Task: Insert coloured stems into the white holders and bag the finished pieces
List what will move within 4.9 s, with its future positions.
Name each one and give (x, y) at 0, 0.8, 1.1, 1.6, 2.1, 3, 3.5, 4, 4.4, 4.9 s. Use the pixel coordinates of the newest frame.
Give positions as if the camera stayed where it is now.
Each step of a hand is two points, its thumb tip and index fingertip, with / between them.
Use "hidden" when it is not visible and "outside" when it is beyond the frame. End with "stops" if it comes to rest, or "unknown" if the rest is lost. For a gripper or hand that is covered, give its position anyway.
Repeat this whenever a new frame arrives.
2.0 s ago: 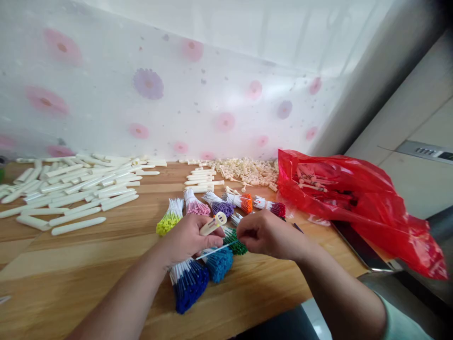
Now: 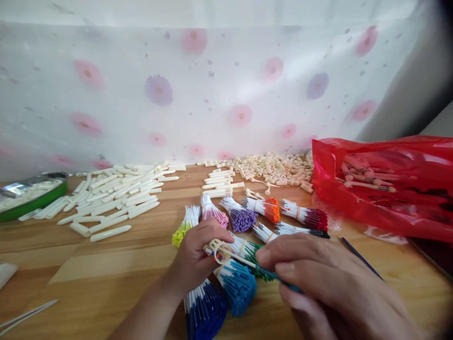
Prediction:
white slotted holder: (217, 249) (221, 263) (217, 245) (227, 241) (227, 234) (238, 243) (241, 242) (240, 242) (237, 238) (230, 230)
light blue tipped stem: hidden (241, 267) (227, 247) hidden hidden hidden hidden hidden hidden hidden
left hand: (232, 250)/(234, 246) (238, 255)/(230, 268) (231, 248)/(228, 242) (230, 245)/(229, 229) (227, 236)/(223, 222) (232, 245)/(233, 247) (231, 248)/(236, 251) (229, 247)/(239, 248) (233, 247)/(232, 246) (230, 238)/(230, 239)

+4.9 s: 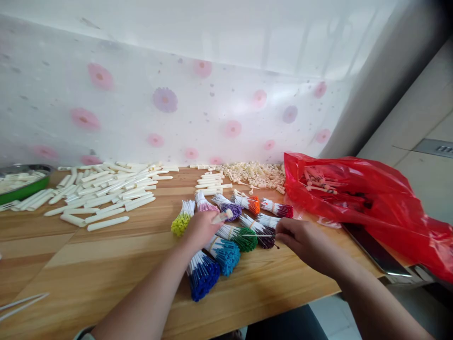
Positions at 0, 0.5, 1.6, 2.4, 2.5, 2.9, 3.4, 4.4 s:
white slotted holder: (223, 216) (207, 206) (215, 225) (222, 223) (223, 221) (226, 213) (227, 213) (232, 227)
green tipped stem: (264, 235) (223, 211) (248, 215) (240, 212) (234, 214) hidden hidden hidden
dark metal tweezers: (317, 241) (317, 241) (317, 241) (317, 241) (317, 241) (317, 241) (317, 241) (324, 219)
left hand: (224, 222)/(223, 224) (224, 214)/(222, 218) (228, 221)/(228, 224) (231, 224)/(228, 222) (230, 224)/(229, 219) (227, 218)/(228, 210) (229, 219)/(230, 214) (235, 232)/(240, 227)
right hand: (277, 236)/(279, 243) (229, 210)/(226, 204) (256, 225)/(257, 218) (245, 218)/(242, 214) (240, 218)/(235, 214) (242, 210)/(235, 210) (241, 211)/(236, 211) (325, 225)/(323, 229)

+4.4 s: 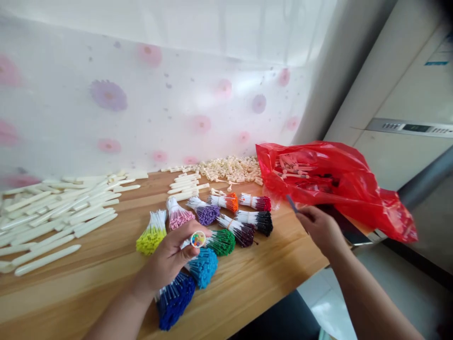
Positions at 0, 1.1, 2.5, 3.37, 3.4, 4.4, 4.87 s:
white slotted holder: (196, 240) (197, 246) (196, 233) (193, 235) (193, 235) (204, 241) (237, 238)
dark metal tweezers: (294, 208) (238, 247) (282, 208) hidden hidden hidden hidden
left hand: (197, 247)/(209, 236) (200, 253)/(213, 242) (199, 241)/(206, 232) (201, 234)/(201, 239) (201, 235)/(201, 239) (208, 241)/(217, 237) (230, 242)/(234, 239)
right hand: (296, 214)/(295, 217) (224, 251)/(219, 247) (280, 220)/(279, 219) (249, 227)/(250, 230) (249, 227)/(250, 230) (254, 227)/(254, 231) (254, 229)/(257, 231)

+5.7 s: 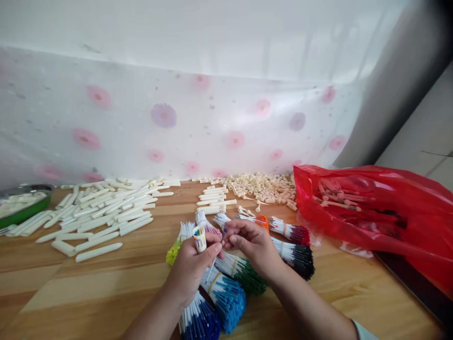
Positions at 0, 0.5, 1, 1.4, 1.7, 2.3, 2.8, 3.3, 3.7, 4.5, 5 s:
white slotted holder: (200, 239) (210, 254) (219, 268) (223, 267) (225, 254) (229, 252) (229, 247) (229, 245) (222, 249) (286, 270) (289, 269)
dark brown tipped stem: (217, 251) (229, 248) (253, 273) (237, 264) (236, 255) hidden hidden hidden hidden hidden hidden
left hand: (221, 243)/(222, 247) (229, 251)/(231, 252) (236, 262)/(236, 262) (235, 265)/(235, 261) (230, 260)/(235, 245) (226, 252)/(229, 242) (217, 248)/(225, 239) (216, 247)/(223, 237) (220, 252)/(225, 243) (298, 272)/(304, 264) (286, 274)/(295, 259)
right hand: (232, 238)/(229, 227) (236, 245)/(234, 248) (268, 299)/(267, 285) (247, 275)/(235, 270) (250, 259)/(240, 257) (244, 250)/(239, 255) (236, 244)/(238, 253) (239, 246)/(234, 250) (314, 233)/(306, 232) (305, 250)/(303, 251) (327, 247)/(323, 251)

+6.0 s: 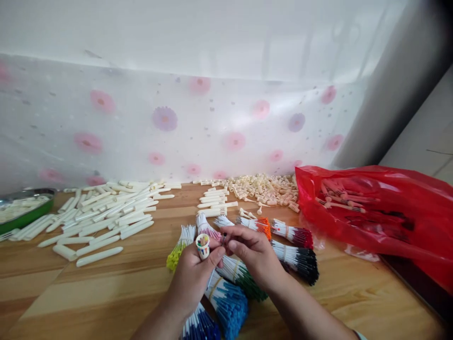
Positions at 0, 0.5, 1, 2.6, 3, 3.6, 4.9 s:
white slotted holder: (203, 246) (216, 267) (222, 278) (222, 248) (289, 255) (302, 250) (298, 275)
black tipped stem: (222, 247) (226, 259) (233, 276) hidden hidden hidden hidden
left hand: (223, 247)/(221, 261) (233, 259)/(231, 268) (236, 264)/(236, 278) (220, 252)/(219, 248) (273, 254)/(284, 251) (298, 253)/(295, 241) (297, 283)/(293, 293)

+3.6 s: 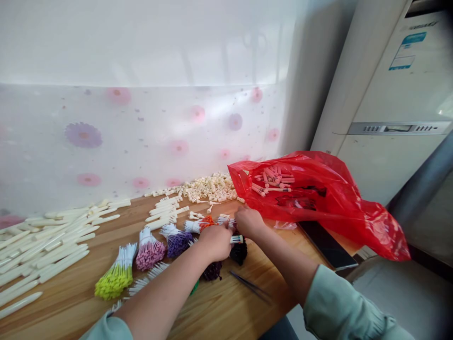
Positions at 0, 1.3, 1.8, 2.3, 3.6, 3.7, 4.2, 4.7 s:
white slotted holder: (236, 240) (215, 267) (233, 245) (242, 238) (118, 262) (118, 264) (129, 271) (123, 279)
red tipped stem: hidden hidden hidden hidden (135, 277) (136, 278) (152, 269) (150, 266)
left hand: (231, 244)/(232, 233) (213, 274)/(209, 284) (222, 237)/(224, 243) (230, 235)/(235, 238) (143, 260)/(144, 263) (143, 262)/(143, 265) (153, 272)/(156, 265) (148, 276)/(152, 273)
right hand: (235, 225)/(237, 218) (224, 275)/(220, 284) (237, 218)/(238, 221) (249, 212)/(247, 214) (142, 255)/(148, 257) (143, 253)/(150, 257) (154, 246)/(160, 250) (152, 251)/(153, 256)

